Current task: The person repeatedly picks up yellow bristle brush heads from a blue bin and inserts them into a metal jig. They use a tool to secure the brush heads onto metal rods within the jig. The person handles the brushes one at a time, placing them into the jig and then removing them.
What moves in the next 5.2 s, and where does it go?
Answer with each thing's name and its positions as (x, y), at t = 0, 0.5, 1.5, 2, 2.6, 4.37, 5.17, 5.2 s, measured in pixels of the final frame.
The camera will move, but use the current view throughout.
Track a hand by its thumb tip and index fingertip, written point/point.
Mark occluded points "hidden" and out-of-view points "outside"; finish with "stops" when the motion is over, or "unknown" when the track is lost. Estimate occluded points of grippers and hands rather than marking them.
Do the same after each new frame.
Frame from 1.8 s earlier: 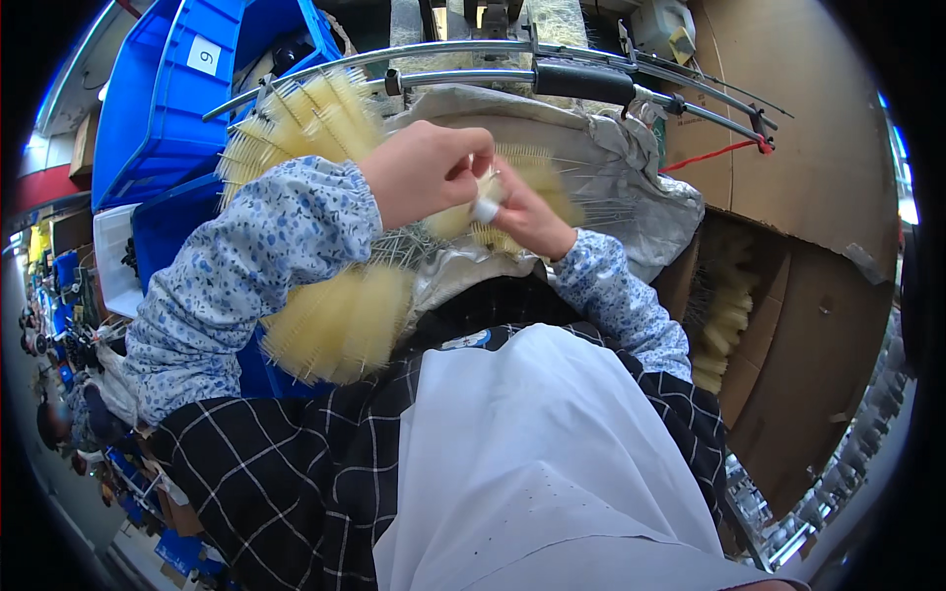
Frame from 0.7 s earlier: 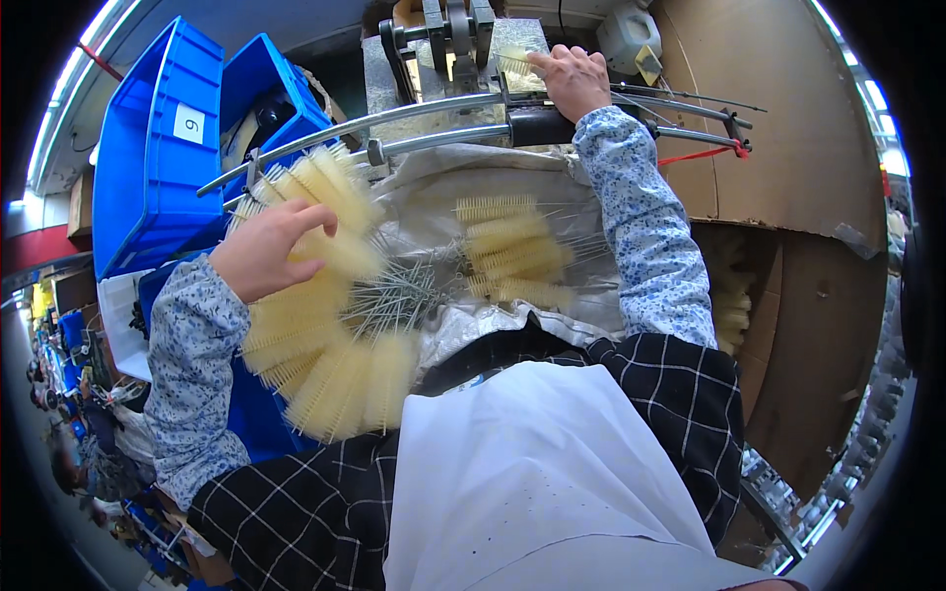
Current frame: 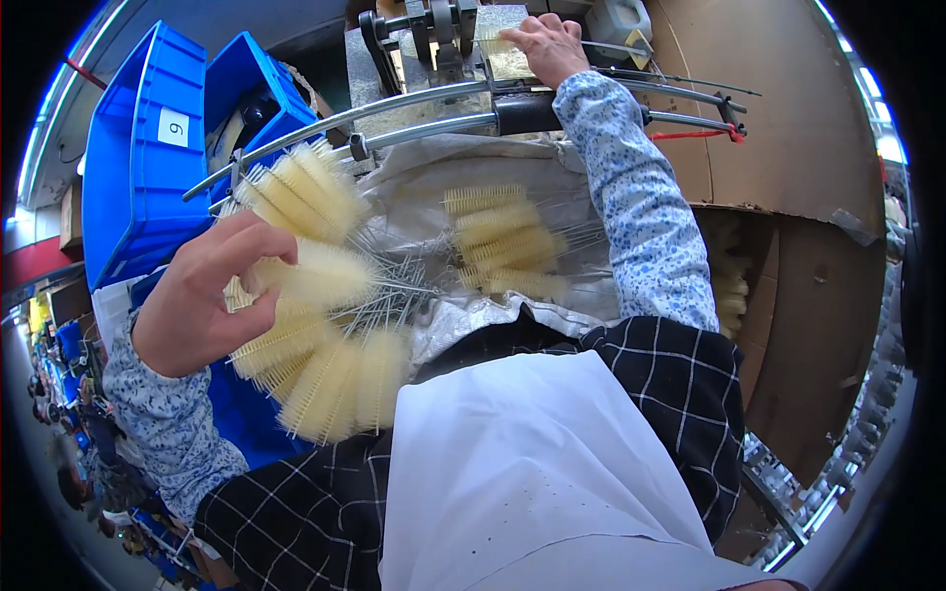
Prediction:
yellow bristle brush: (510, 40) (526, 39) (414, 49) (529, 37) (558, 57) (521, 153) (535, 151) (536, 152)
yellow bristle brush: (310, 275) (304, 271) (335, 253) (269, 263) (315, 270) hidden hidden hidden
sliding jig with black handle: (532, 112) (548, 113) (426, 128) (553, 111) stops
red strap: (692, 134) (692, 134) (692, 134) (692, 134) (692, 134) (771, 217) (759, 187) (758, 187)
left hand: (266, 293)/(283, 261) (252, 299)/(268, 259) (264, 287)/(292, 241) (209, 298)/(205, 259) (269, 282)/(278, 229) (493, 196)/(495, 147) (519, 200)/(526, 142) (519, 202)/(527, 143)
right hand: (525, 42)/(504, 34) (573, 56)/(581, 35) (477, 61)/(475, 49) (591, 40)/(593, 25) (650, 94)/(634, 84) (816, 320)/(810, 317) (630, 186)/(637, 168) (629, 185)/(635, 166)

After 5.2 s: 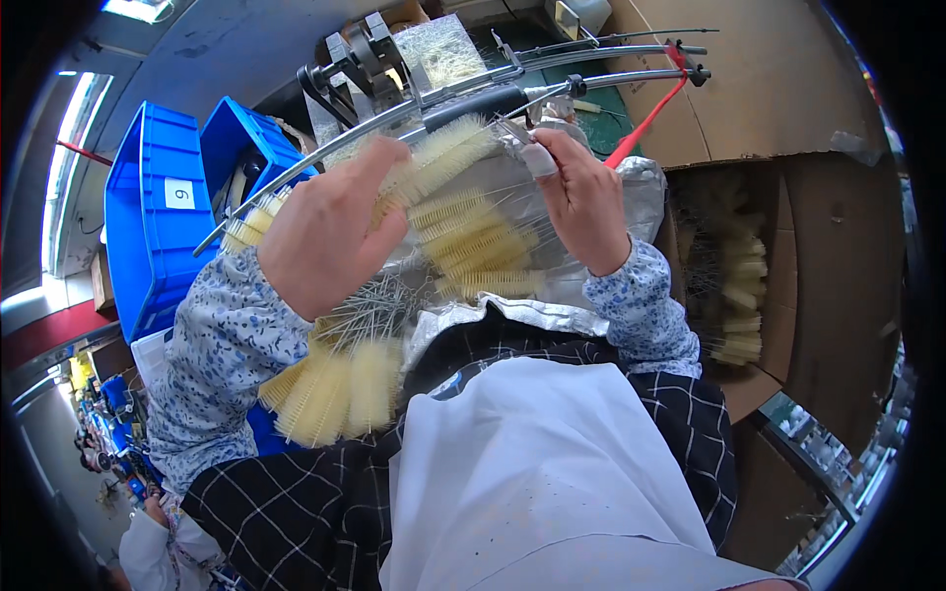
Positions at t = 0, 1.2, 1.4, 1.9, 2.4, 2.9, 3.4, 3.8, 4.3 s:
yellow bristle brush: (436, 160) (425, 264) stops
yellow bristle brush: hidden (365, 371) (373, 372) (348, 379) (450, 58) (444, 55) (459, 47) (439, 52) (382, 75)
yellow bristle brush: hidden hidden hidden hidden (273, 366) (273, 366) (256, 377) (252, 386) (255, 388)
sliding jig with black handle: (476, 106) (476, 106) (476, 106) (476, 106) (476, 106) (476, 106) (486, 113) (467, 118) (395, 146)
red strap: (650, 115) (606, 86) stops
left hand: (393, 212)/(394, 161) (366, 440)/(391, 401) (375, 428)/(384, 406) (307, 417)/(305, 388) (264, 397)/(241, 368) (273, 400)/(247, 367) (238, 414)/(219, 397) (233, 423)/(211, 402) (236, 426)/(213, 405)
right hand: (535, 162)/(538, 142) (547, 205)/(543, 169) (455, 264)/(426, 238) (349, 387)/(334, 362) (489, 57)/(469, 46) (479, 48)/(455, 42) (509, 52)/(517, 25) (494, 54)/(492, 35) (433, 80)/(427, 61)

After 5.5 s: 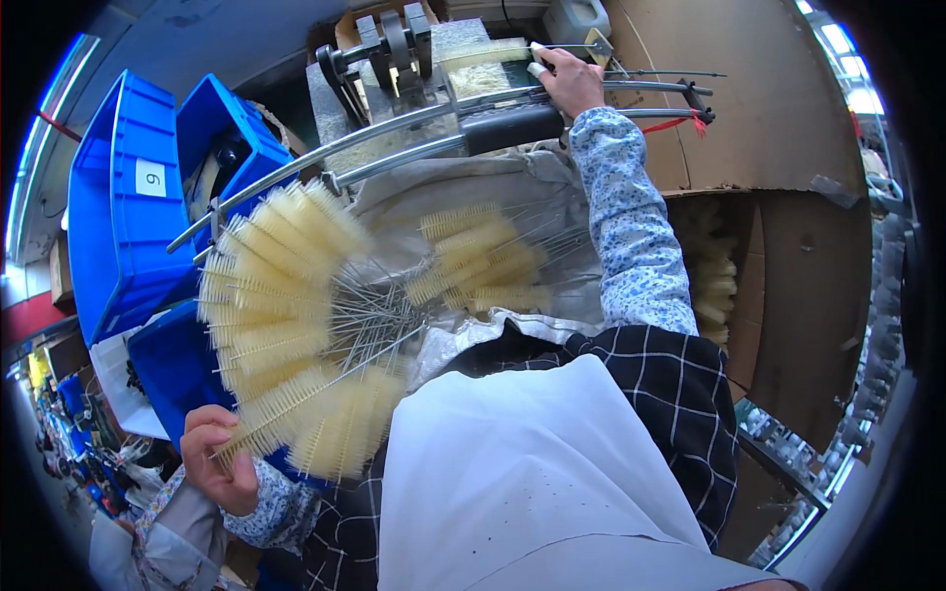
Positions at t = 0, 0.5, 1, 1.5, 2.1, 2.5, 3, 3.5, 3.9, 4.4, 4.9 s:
yellow bristle brush: (485, 55) (480, 53) (470, 245) stops
yellow bristle brush: (278, 414) (281, 412) (339, 369) (467, 69) (467, 60) (457, 58) (455, 59) (480, 53) (451, 58) (392, 73) (369, 81)
yellow bristle brush: hidden hidden hidden hidden (329, 410) (329, 406) (309, 402) (334, 392) (265, 453) (257, 451) (267, 444)
sliding jig with black handle: (511, 129) (508, 129) (508, 129) (508, 129) (508, 129) (508, 129) (508, 129) (511, 128) (480, 133) (412, 150) (383, 161)
left hand: (245, 454)/(217, 431) (243, 457)/(215, 434) (296, 416)/(276, 390) (327, 483)/(301, 425) (315, 463)/(307, 430) (325, 448)/(320, 423) (289, 446)/(285, 402) (320, 440)/(315, 406) (266, 494)/(228, 476) (240, 507)/(209, 483) (255, 495)/(222, 471)
right hand: (533, 66)/(532, 49) (557, 50)/(549, 42) (522, 228)/(495, 179) (494, 78)/(471, 72) (498, 58)/(470, 53) (483, 59)/(463, 53) (476, 56)/(456, 49) (530, 65)/(537, 42) (509, 67)/(507, 48) (449, 81)/(448, 67) (424, 88)/(423, 72)

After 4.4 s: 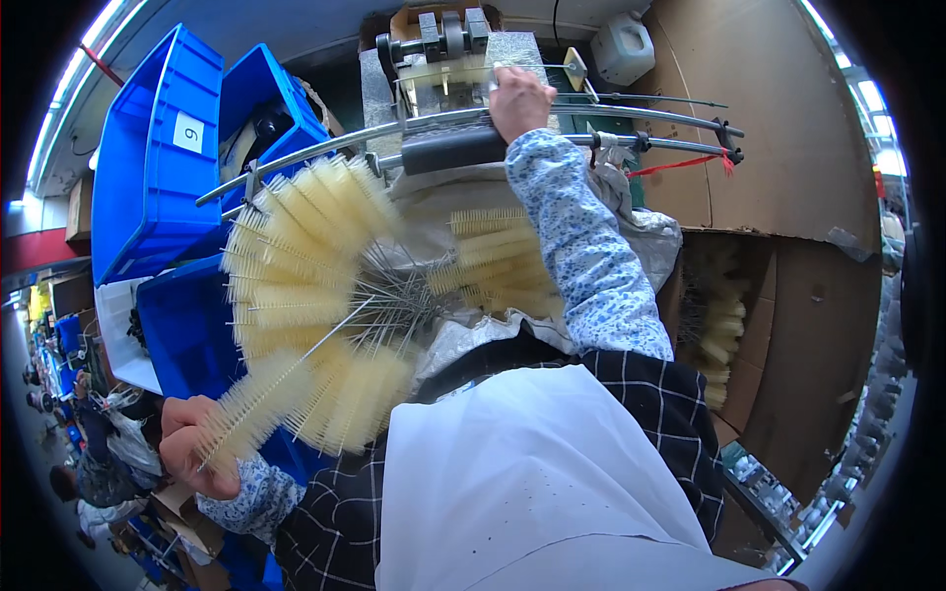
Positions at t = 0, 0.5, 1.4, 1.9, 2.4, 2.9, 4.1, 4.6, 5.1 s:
yellow bristle brush: (443, 72) (420, 77) (537, 70) (570, 69) (497, 240) stops
yellow bristle brush: (259, 406) (271, 400) (291, 379) (275, 341) (376, 317) (513, 89) (529, 68) (517, 67) (482, 70)
yellow bristle brush: hidden hidden hidden hidden hidden (307, 310) (274, 353) (276, 350) (268, 361)
sliding jig with black handle: (454, 148) (425, 153) (548, 141) (548, 141) (548, 141) (548, 141) (548, 143) (537, 142) (496, 144)
left hand: (231, 459)/(202, 431) (249, 449)/(219, 420) (234, 393)/(209, 372) (207, 373)/(185, 336) (363, 336)/(357, 317) (289, 342)/(284, 285) (244, 388)/(229, 359) (241, 397)/(220, 362) (236, 404)/(212, 372)
right hand: (496, 89)/(496, 76) (472, 92)/(472, 77) (611, 81)/(600, 72) (641, 97)/(630, 87) (411, 327)/(386, 285) (547, 104)/(525, 89) (561, 78)/(570, 47) (565, 83)/(569, 65) (532, 86)/(533, 72)

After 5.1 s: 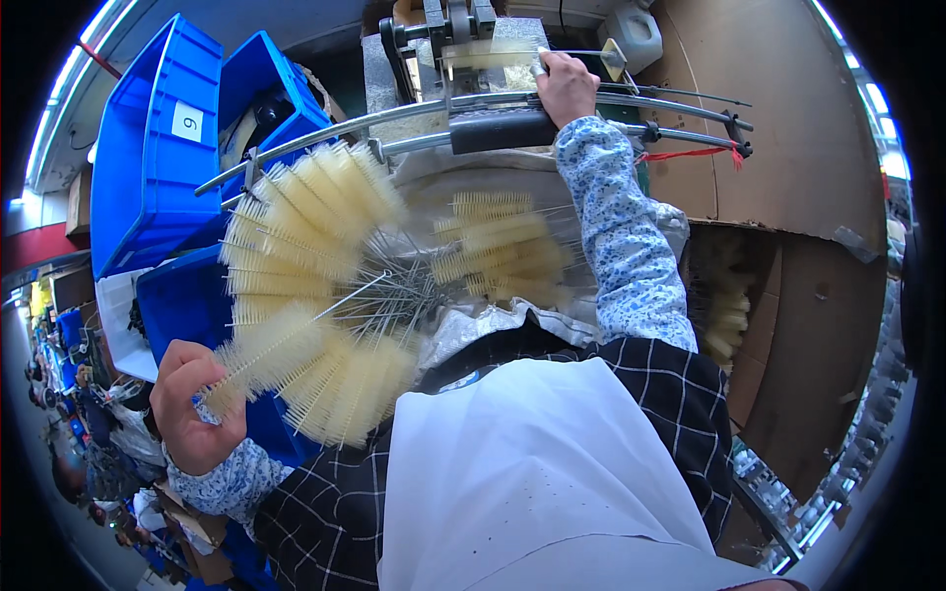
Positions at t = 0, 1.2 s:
yellow bristle brush: (489, 55) (427, 62)
sliding jig with black handle: (503, 130) (426, 142)
left hand: (236, 398)/(212, 367) (252, 401)/(233, 375)
right hand: (541, 72)/(542, 58) (476, 75)/(478, 61)

